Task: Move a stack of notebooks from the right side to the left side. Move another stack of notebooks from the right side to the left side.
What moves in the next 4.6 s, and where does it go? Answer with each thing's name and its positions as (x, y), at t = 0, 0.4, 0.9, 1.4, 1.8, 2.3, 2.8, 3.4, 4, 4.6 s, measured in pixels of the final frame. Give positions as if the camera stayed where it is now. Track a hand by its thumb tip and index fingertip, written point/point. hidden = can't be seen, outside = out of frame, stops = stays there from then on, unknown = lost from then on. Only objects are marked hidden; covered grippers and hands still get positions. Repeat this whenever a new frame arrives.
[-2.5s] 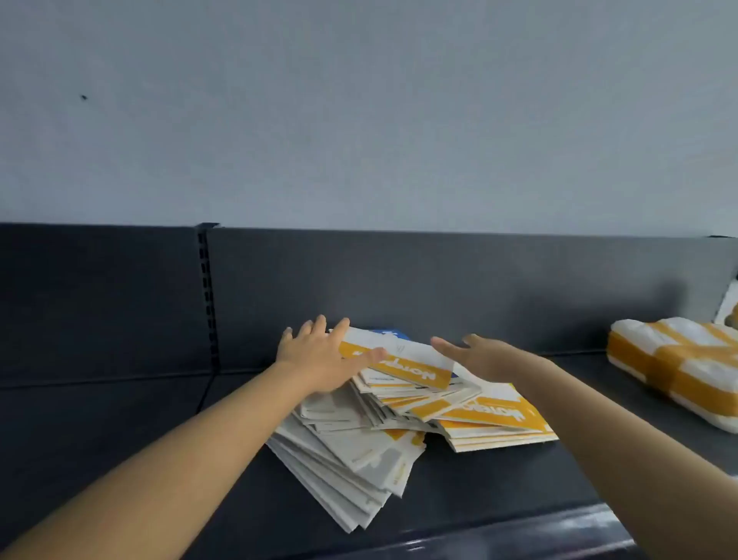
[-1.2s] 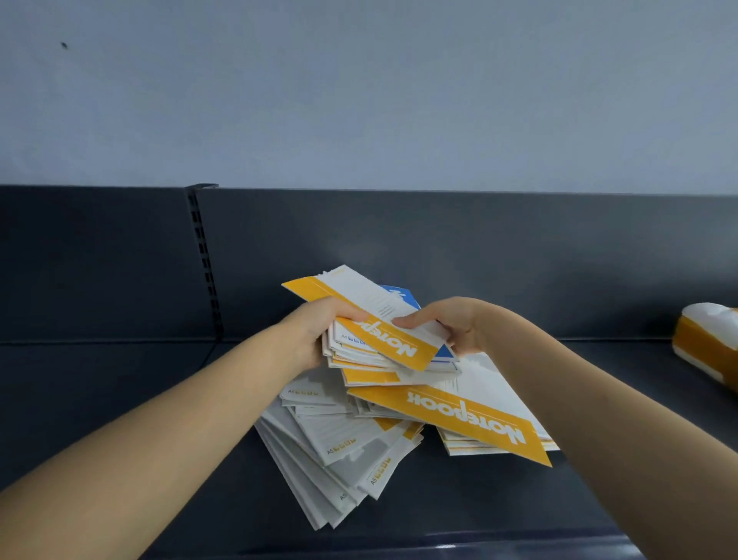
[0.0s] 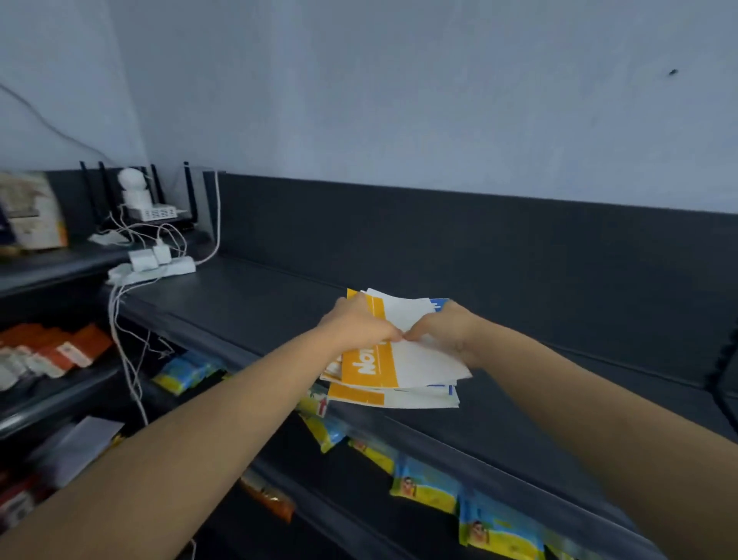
stack of yellow and blue notebooks: (394, 350) (331, 329) (295, 313) (288, 312) (277, 290) stops
left hand: (411, 336)/(377, 315) (335, 316)/(323, 293) (285, 294)/(283, 268) (264, 286)/(262, 272) (329, 275)/(329, 252) (687, 394)/(648, 323) outside outside outside outside
right hand: (405, 340)/(416, 331) (342, 317)/(348, 304) (287, 297)/(306, 283) (266, 289)/(287, 284) (345, 284)/(382, 271) outside outside outside outside outside

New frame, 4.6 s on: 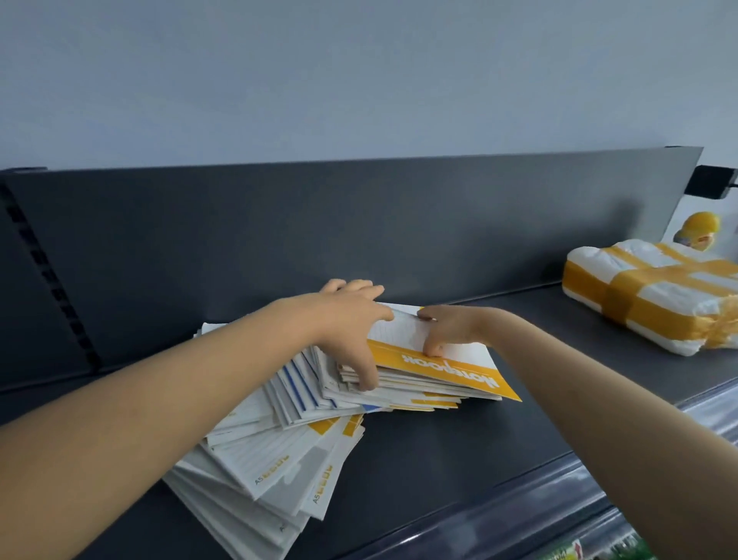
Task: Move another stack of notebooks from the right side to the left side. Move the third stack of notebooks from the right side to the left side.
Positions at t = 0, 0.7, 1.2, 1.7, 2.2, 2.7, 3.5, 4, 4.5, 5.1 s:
thick stack of yellow notebooks: (427, 364) (447, 373) (415, 353) (405, 357) (392, 312) outside outside outside outside outside
left hand: (376, 381)/(399, 308) (348, 322)/(344, 330) (382, 308)/(335, 297) (377, 325)/(361, 319) (347, 306)/(355, 305) outside outside outside outside outside
right hand: (430, 358)/(419, 327) (429, 360)/(470, 348) (406, 354)/(442, 346) (392, 356)/(426, 354) (387, 290)/(399, 320) outside outside outside outside outside

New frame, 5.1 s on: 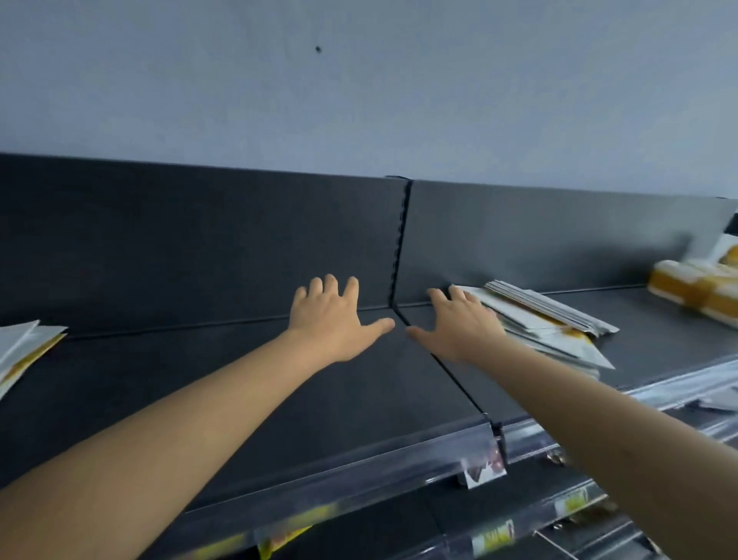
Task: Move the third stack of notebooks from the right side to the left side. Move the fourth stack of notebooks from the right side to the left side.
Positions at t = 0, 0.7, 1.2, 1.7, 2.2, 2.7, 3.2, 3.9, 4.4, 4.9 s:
blue-topped stack of notebooks: (542, 306) (542, 306) (513, 322) (515, 322) (519, 319) (501, 307) (356, 339) (161, 376) (154, 386) (154, 386)
left hand: (393, 320)/(351, 272) (511, 285)/(462, 277) (529, 279)/(487, 272) (532, 283)/(485, 275) (551, 297)/(516, 292) (511, 289)/(496, 287) (355, 306)/(331, 300) (149, 336)/(90, 288) (144, 345)/(119, 306) (279, 303)/(251, 256)
right hand: (404, 325)/(431, 291) (564, 289)/(588, 306) (559, 301)/(567, 304) (554, 296)/(568, 310) (537, 291)/(548, 312) (520, 283)/(516, 288) (356, 314)/(363, 312) (160, 333)/(210, 310) (168, 329)/(211, 302) (330, 317)/(362, 297)

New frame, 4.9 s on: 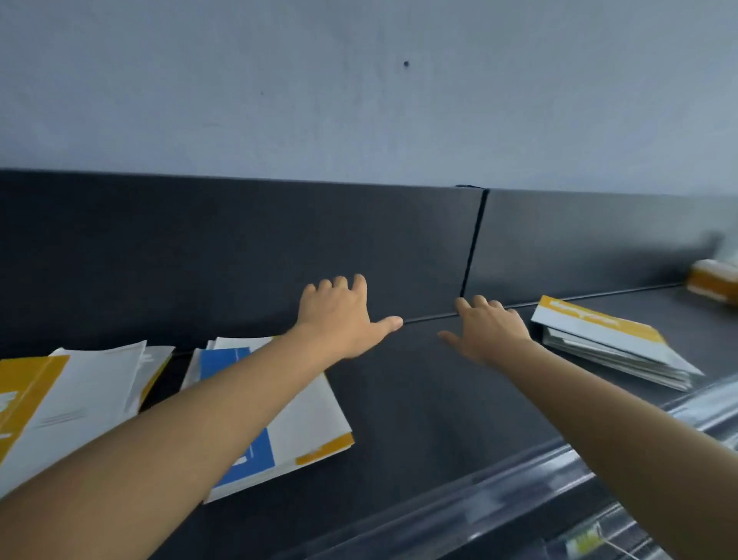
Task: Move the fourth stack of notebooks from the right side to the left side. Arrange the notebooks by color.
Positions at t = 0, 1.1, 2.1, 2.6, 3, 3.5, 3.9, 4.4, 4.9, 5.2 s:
stack of white and yellow notebooks: (611, 341) (619, 336) (607, 320) (495, 338) (350, 348) (94, 399) (77, 414) (72, 416) (36, 417) (36, 417)
left hand: (401, 316)/(356, 270) (596, 346)/(567, 302) (581, 316)/(522, 304) (460, 323)/(398, 282) (319, 332)/(283, 315) (106, 369)/(63, 345) (87, 367)/(71, 358) (33, 394)/outside outside outside
right hand: (436, 328)/(459, 307) (597, 321)/(611, 318) (597, 314)/(586, 313) (484, 319)/(489, 285) (341, 333)/(348, 292) (128, 376)/(168, 323) (107, 374)/(154, 324) (52, 403)/(120, 360) outside/(84, 350) outside

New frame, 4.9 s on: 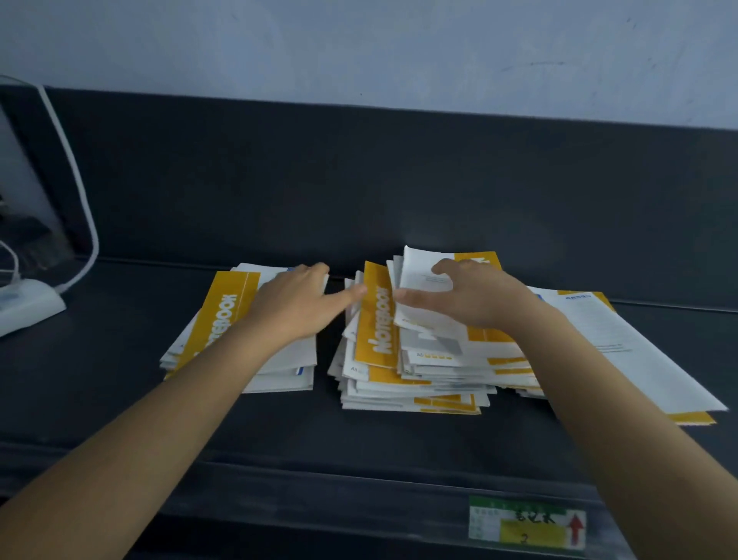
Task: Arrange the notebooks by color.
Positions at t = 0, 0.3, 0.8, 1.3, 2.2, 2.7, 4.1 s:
stack of yellow and blue notebooks: (248, 327) (248, 327) (274, 331) (371, 341) (490, 338) stops
yellow and white notebook: (244, 321) (244, 321) (265, 323) (370, 332) (442, 330) (304, 327) (230, 306)
blue and white notebook: hidden hidden hidden (498, 336) (498, 336) (498, 336) (340, 309)
left hand: (364, 282)/(328, 265) (288, 287)/(245, 275) (300, 306)/(270, 286) (388, 316)/(351, 295) (428, 322)/(415, 297) (328, 306)/(361, 295) (296, 204)/(307, 208)
right hand: (395, 290)/(431, 266) (315, 321)/(327, 291) (341, 334)/(345, 314) (424, 339)/(420, 329) (513, 307)/(523, 310) (339, 319)/(337, 273) (378, 285)/(349, 295)

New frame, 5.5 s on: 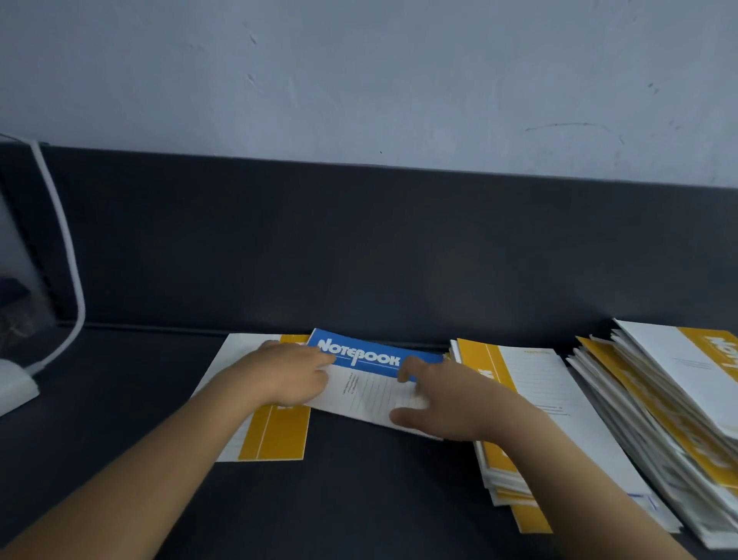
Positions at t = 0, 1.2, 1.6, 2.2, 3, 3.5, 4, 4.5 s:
blue and white notebook: (371, 383) (444, 463) (444, 463) (444, 463) hidden hidden hidden hidden
yellow and white notebook: (542, 404) (392, 414) (241, 413) (250, 397) stops
blue and white notebook: hidden (541, 427) (541, 427) (399, 421) (385, 402) (384, 454) stops
yellow and white notebook: hidden hidden hidden (534, 413) (525, 430) (424, 403) (297, 406) (280, 402)
left hand: (329, 371)/(339, 350) (370, 376)/(385, 358) (300, 363)/(320, 354) (364, 320)/(360, 347) (350, 374)/(333, 370) (383, 388)/(402, 368) (253, 365)/(276, 346) (326, 399)/(263, 363)
right hand: (386, 415)/(393, 379) (463, 311)/(473, 341) (400, 379)/(421, 346) (371, 332)/(387, 336) (454, 354)/(489, 384) (382, 295)/(402, 341) (361, 363)/(365, 371) (340, 364)/(378, 396)

